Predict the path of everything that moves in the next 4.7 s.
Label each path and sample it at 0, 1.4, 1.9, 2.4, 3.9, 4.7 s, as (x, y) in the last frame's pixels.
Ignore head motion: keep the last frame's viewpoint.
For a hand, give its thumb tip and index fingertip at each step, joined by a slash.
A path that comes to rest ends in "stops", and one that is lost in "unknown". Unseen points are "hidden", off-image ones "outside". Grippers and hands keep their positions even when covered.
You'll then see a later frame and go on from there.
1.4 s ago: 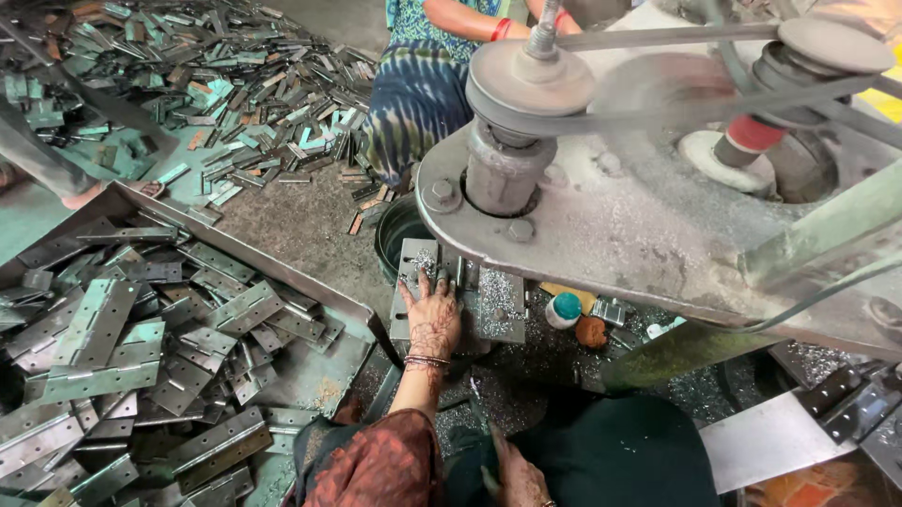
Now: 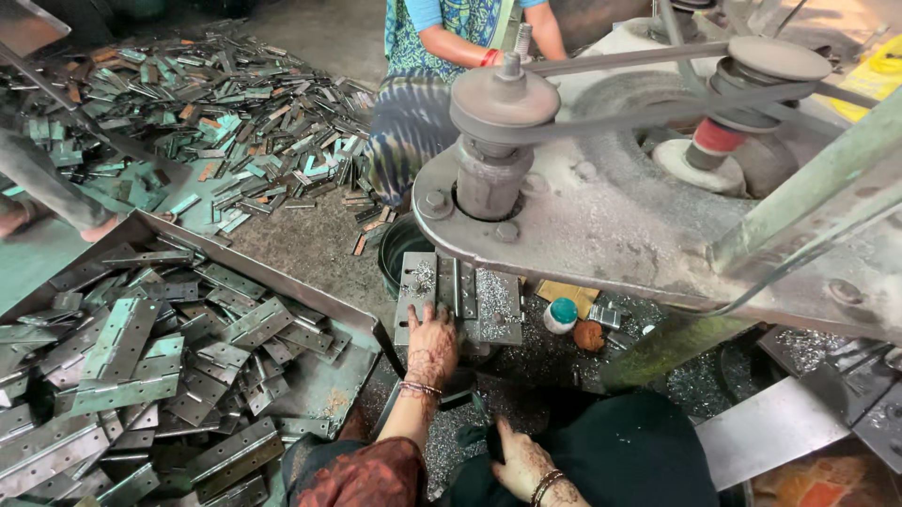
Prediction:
steel butt hinge: (457, 289) (471, 332) (457, 317) (452, 299) (452, 290) (462, 288)
bent metal lever with black grip: (490, 434) (498, 440) (485, 412) (486, 433) (486, 438) (491, 449)
left hand: (449, 336)/(450, 316) (429, 322)/(417, 289) (447, 353)/(451, 329) (440, 347)/(454, 325) (450, 335)/(447, 332) (453, 327)/(454, 316)
right hand: (494, 467)/(500, 414) (501, 360)/(506, 341) (484, 437)/(488, 383) (483, 471)/(498, 423) (483, 467)/(497, 419) (483, 477)/(497, 431)

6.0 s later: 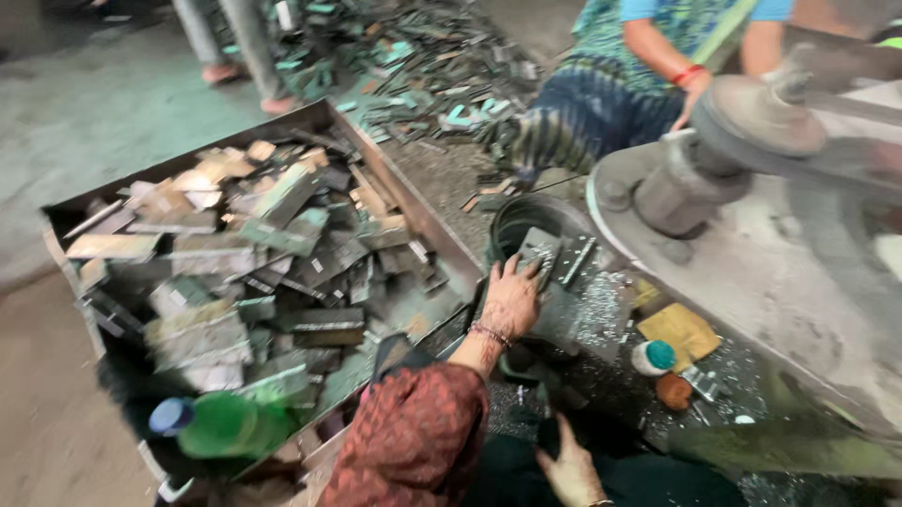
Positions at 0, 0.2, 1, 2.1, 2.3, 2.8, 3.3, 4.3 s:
steel butt hinge: hidden hidden (345, 339) (560, 327) (562, 324) (553, 322) (563, 294) (556, 288)
bent metal lever with black grip: (547, 427) (548, 421) (551, 427) (550, 435) (551, 437) (552, 429) (549, 431) (532, 441)
left hand: (535, 301)/(538, 276) (459, 289)/(461, 271) (334, 326)/(344, 305) (533, 321)/(535, 295) (547, 351)/(544, 326) (548, 365)/(543, 343) (547, 336)/(545, 332) (542, 329)/(541, 324)
right hand: (534, 451)/(560, 411) (539, 440)/(562, 403) (541, 447)/(563, 407) (534, 456)/(558, 414) (536, 457)/(560, 413) (531, 444)/(558, 402) (533, 451)/(559, 403) (517, 460)/(543, 419)

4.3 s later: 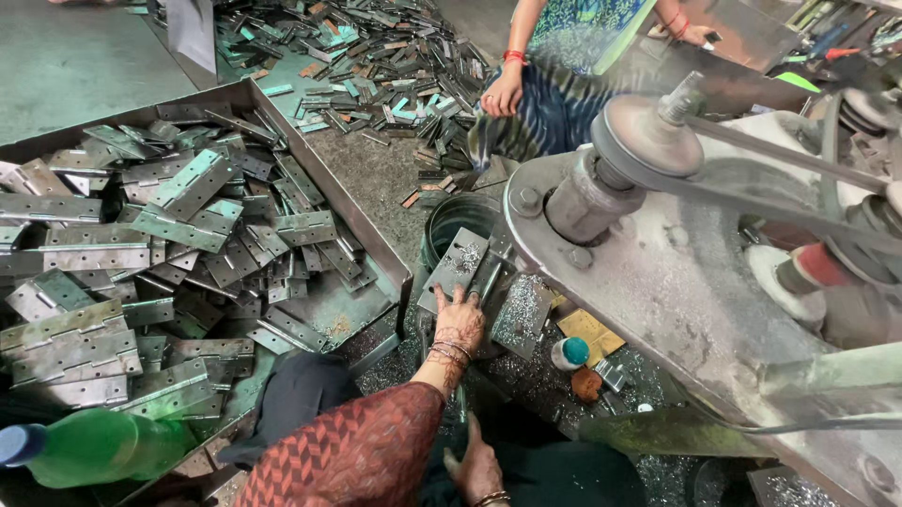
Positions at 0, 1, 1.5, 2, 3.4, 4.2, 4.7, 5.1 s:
steel butt hinge: (489, 280) (499, 267) (506, 269) (508, 262) (505, 350) (480, 307) (486, 301) (496, 282)
bent metal lever with black grip: (459, 430) (459, 428) (466, 428) (468, 425) (486, 432) (470, 437) (469, 445) (462, 447)
left hand: (473, 320)/(473, 315) (487, 320)/(488, 306) (492, 297)/(494, 281) (492, 296)/(492, 282) (474, 333)/(474, 323) (461, 342)/(474, 321) (467, 333)/(472, 312) (476, 320)/(481, 303)
right hand: (445, 448)/(473, 408) (443, 451)/(476, 407) (451, 450)/(481, 405) (453, 450)/(483, 403) (532, 366)/(541, 355) (455, 461)/(489, 417) (454, 456)/(486, 421) (448, 465)/(483, 437)

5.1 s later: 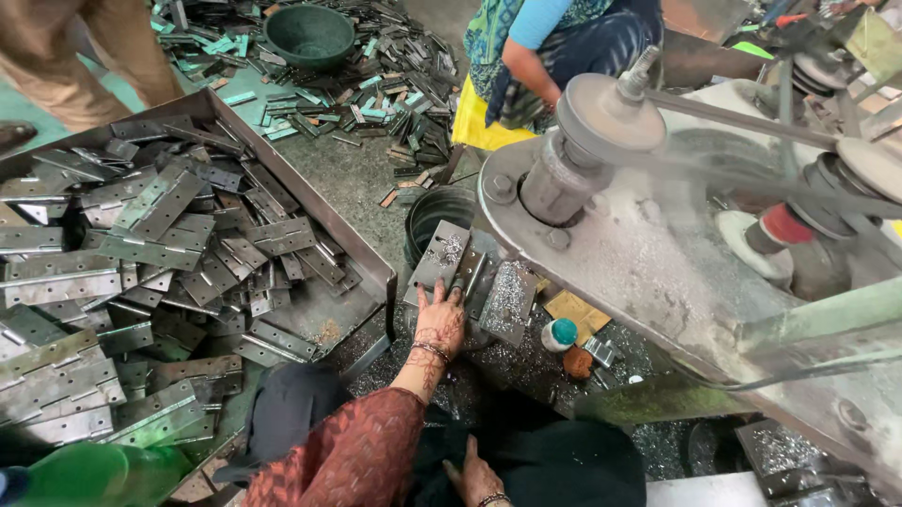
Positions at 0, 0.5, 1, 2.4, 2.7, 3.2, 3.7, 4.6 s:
steel butt hinge: (474, 277) (473, 270) (481, 265) (489, 258) stops
steel butt hinge: (148, 251) (148, 251) (148, 251) (148, 251) (163, 251) (219, 272) (407, 308) (507, 314)
bent metal lever with black grip: (458, 444) (458, 450) (476, 422) (484, 405) (484, 405) (484, 405) (473, 425) (487, 426)
left hand: (458, 317)/(462, 300) (463, 306)/(462, 297) (466, 317)/(458, 293) (257, 300)/(247, 278) (216, 254)/(165, 264) (247, 286)/(209, 287) (411, 331)/(387, 293) (472, 367)/(486, 337)
right hand: (446, 462)/(477, 430) (449, 467)/(478, 434) (467, 450)/(492, 426) (448, 409)/(466, 390) (449, 387)/(468, 369) (456, 393)/(477, 376) (468, 442)/(488, 421) (482, 453)/(502, 426)

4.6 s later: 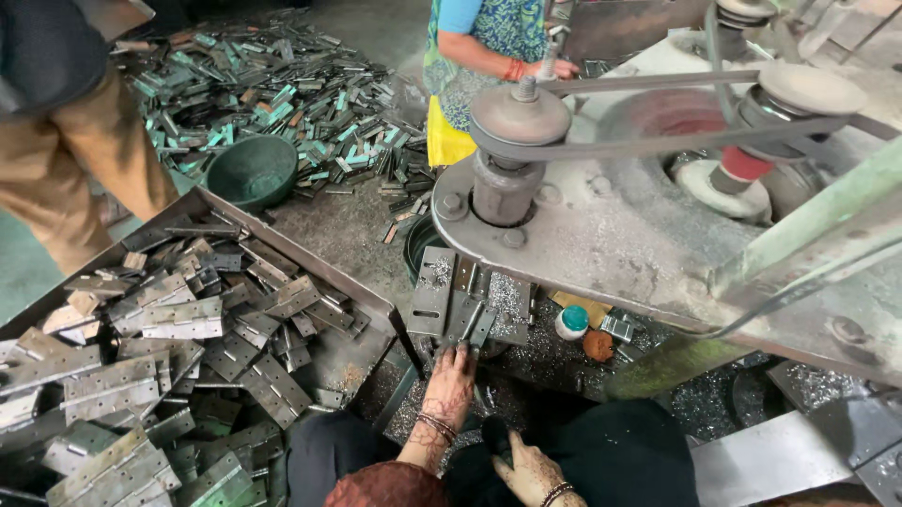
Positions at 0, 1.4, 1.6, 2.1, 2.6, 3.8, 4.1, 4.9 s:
steel butt hinge: (469, 325) (458, 300) (456, 296) (455, 298) (457, 292) (460, 296) (460, 303) (453, 332)
bent metal lever with black grip: (498, 435) (478, 438) (476, 434) (477, 437) (477, 445) (475, 456) (475, 465) (478, 440)
left hand: (466, 381)/(472, 349) (437, 346)/(444, 324) (440, 337)/(444, 322) (446, 338)/(445, 334) (443, 340)/(446, 329) (443, 304)/(444, 296) (443, 305)/(444, 297) (433, 362)/(438, 343)
right hand: (494, 463)/(513, 432) (480, 471)/(499, 438) (478, 469)/(495, 439) (478, 469)/(497, 442) (475, 486)/(497, 454) (464, 490)/(490, 455) (470, 488)/(490, 458) (476, 464)/(497, 444)

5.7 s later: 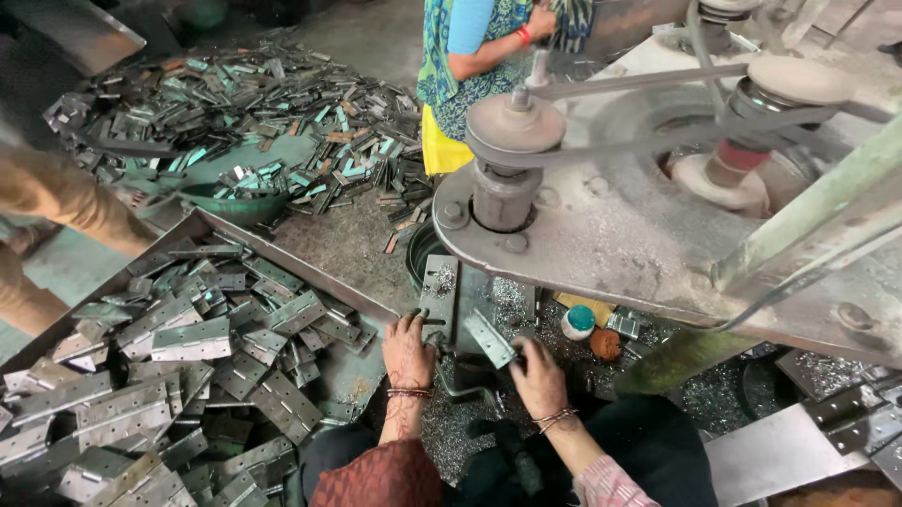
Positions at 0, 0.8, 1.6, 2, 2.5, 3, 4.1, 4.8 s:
steel butt hinge: (490, 338) (472, 317) (472, 302) (473, 297) (474, 281) stops
steel butt hinge: hidden hidden hidden hidden hidden hidden (293, 401) (485, 337)
bent metal lever with black grip: (510, 439) (505, 456) (505, 456) (506, 461) (510, 438) (505, 464) (512, 443) (514, 444)
left hand: (437, 347)/(431, 318) (463, 358)/(463, 338) (461, 346)/(463, 331) (464, 322)/(467, 313) (466, 310)/(466, 303) (466, 315)/(463, 299) (295, 406)/(274, 402) (502, 396)/(480, 355)
right hand: (513, 371)/(517, 349) (500, 482)/(523, 452) (503, 496)/(523, 459) (507, 489)/(525, 450) (516, 481)/(529, 446) (498, 474)/(518, 439) (507, 462)/(521, 429) (516, 471)/(530, 440)

